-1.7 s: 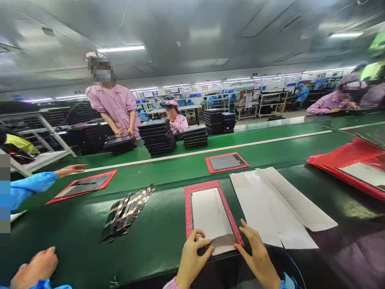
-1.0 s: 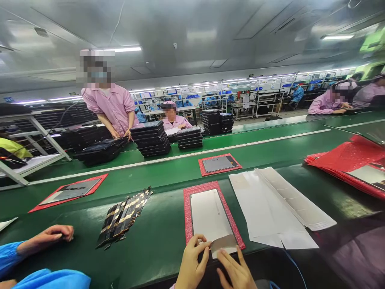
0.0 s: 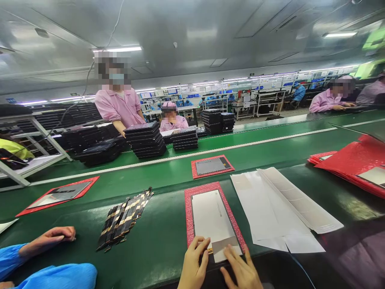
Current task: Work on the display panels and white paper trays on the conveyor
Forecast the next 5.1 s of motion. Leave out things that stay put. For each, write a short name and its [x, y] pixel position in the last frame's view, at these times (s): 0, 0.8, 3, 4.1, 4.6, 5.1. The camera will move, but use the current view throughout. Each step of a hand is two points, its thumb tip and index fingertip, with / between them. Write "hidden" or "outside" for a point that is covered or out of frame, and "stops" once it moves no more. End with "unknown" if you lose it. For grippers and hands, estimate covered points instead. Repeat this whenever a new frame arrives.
display panel on red bubble sleeve: [213, 222] [212, 223] [32, 263] stops
display panel on red bubble sleeve: [212, 166] [212, 166] [209, 174] [222, 198] stops
stack of white backing sheets: [268, 213] [268, 213] [268, 213] [268, 213] [268, 213] [268, 204]
left hand: [209, 249]/[214, 240] [201, 246]/[203, 231] [217, 199]/[215, 197] [193, 201]/[197, 203] [245, 186]/[243, 185] [242, 186]/[239, 183]
right hand: [225, 268]/[222, 255] [205, 266]/[204, 248] [232, 227]/[230, 231] [239, 184]/[238, 186] [242, 182]/[239, 184] [244, 181]/[240, 184]

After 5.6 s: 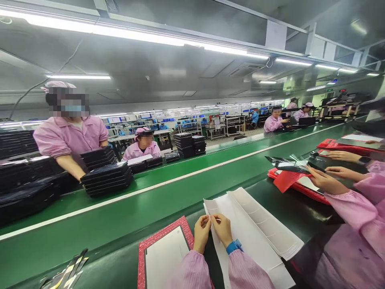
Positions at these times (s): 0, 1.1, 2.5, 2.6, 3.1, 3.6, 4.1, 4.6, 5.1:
gray adhesive patch: [212, 209] [225, 211] outside outside outside outside stops
stack of white backing sheets: [239, 241] [233, 261] stops
left hand: [211, 219]/[210, 217] [206, 226]/[209, 220] outside outside outside stops
right hand: [212, 215]/[210, 218] [229, 216]/[229, 214] [193, 284]/[191, 287] [194, 286]/[190, 284] outside/[202, 288] outside/[204, 286] stops

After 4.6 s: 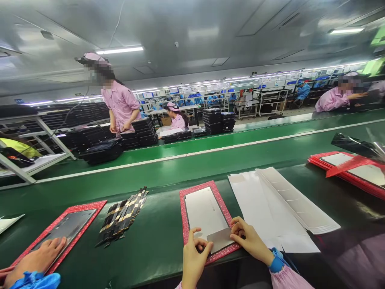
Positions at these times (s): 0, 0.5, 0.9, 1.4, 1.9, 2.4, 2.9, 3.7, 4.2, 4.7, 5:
left hand: [212, 241]/[202, 231] [212, 241]/[202, 231] [212, 241]/[202, 230] [212, 240]/[203, 229] [212, 241]/[202, 231] [212, 243]/[203, 232] [215, 248]/[203, 233] [208, 251]/[197, 228] [199, 247]/[194, 228] stops
right hand: [232, 234]/[232, 227] [232, 235]/[232, 227] [233, 235]/[232, 228] [233, 235]/[231, 231] [233, 235]/[231, 230] [233, 235]/[231, 230] [232, 236]/[231, 230] [233, 254]/[225, 239] [222, 263]/[219, 242] [210, 266]/[206, 242] [219, 251]/[220, 230]

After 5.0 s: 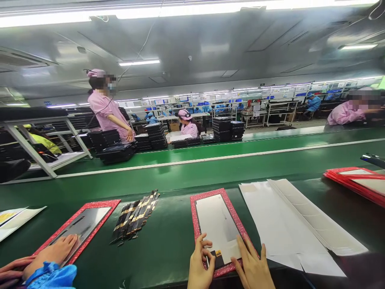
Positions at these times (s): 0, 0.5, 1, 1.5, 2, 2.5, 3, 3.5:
display panel on red bubble sleeve: [221, 230] [221, 230] [221, 230] [215, 230] [162, 235] stops
stack of white backing sheets: [283, 227] [283, 227] [283, 227] [283, 227] [283, 227] [283, 227] [266, 214] [267, 212]
left hand: [213, 253]/[207, 235] [212, 256]/[206, 237] [204, 268]/[198, 248] outside/[181, 281] outside/[210, 272] [233, 230]/[235, 224] [241, 198]/[239, 194] [244, 190]/[241, 183]
right hand: [233, 261]/[234, 238] [234, 258]/[234, 235] [226, 264]/[223, 242] [222, 220]/[224, 211] [198, 218]/[199, 210] [240, 221]/[237, 214] [244, 185]/[245, 184] [247, 186]/[245, 186]

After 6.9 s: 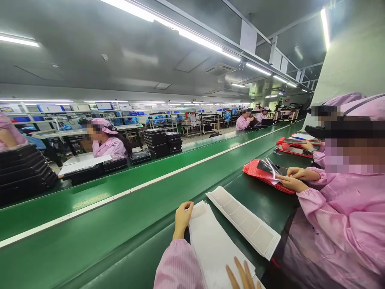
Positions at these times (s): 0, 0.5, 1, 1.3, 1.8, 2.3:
left hand: [192, 203]/[194, 205] [194, 210]/[194, 208] [191, 215]/[197, 209] [192, 215]/[198, 206] [193, 211]/[196, 207] [181, 213]/[178, 207]

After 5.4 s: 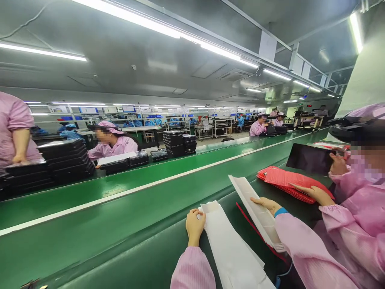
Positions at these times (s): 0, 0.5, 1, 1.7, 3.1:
white sheet of gray patches: [257, 212] [246, 228] [247, 228] stops
right hand: [250, 199]/[250, 205] [238, 210]/[238, 212] unknown

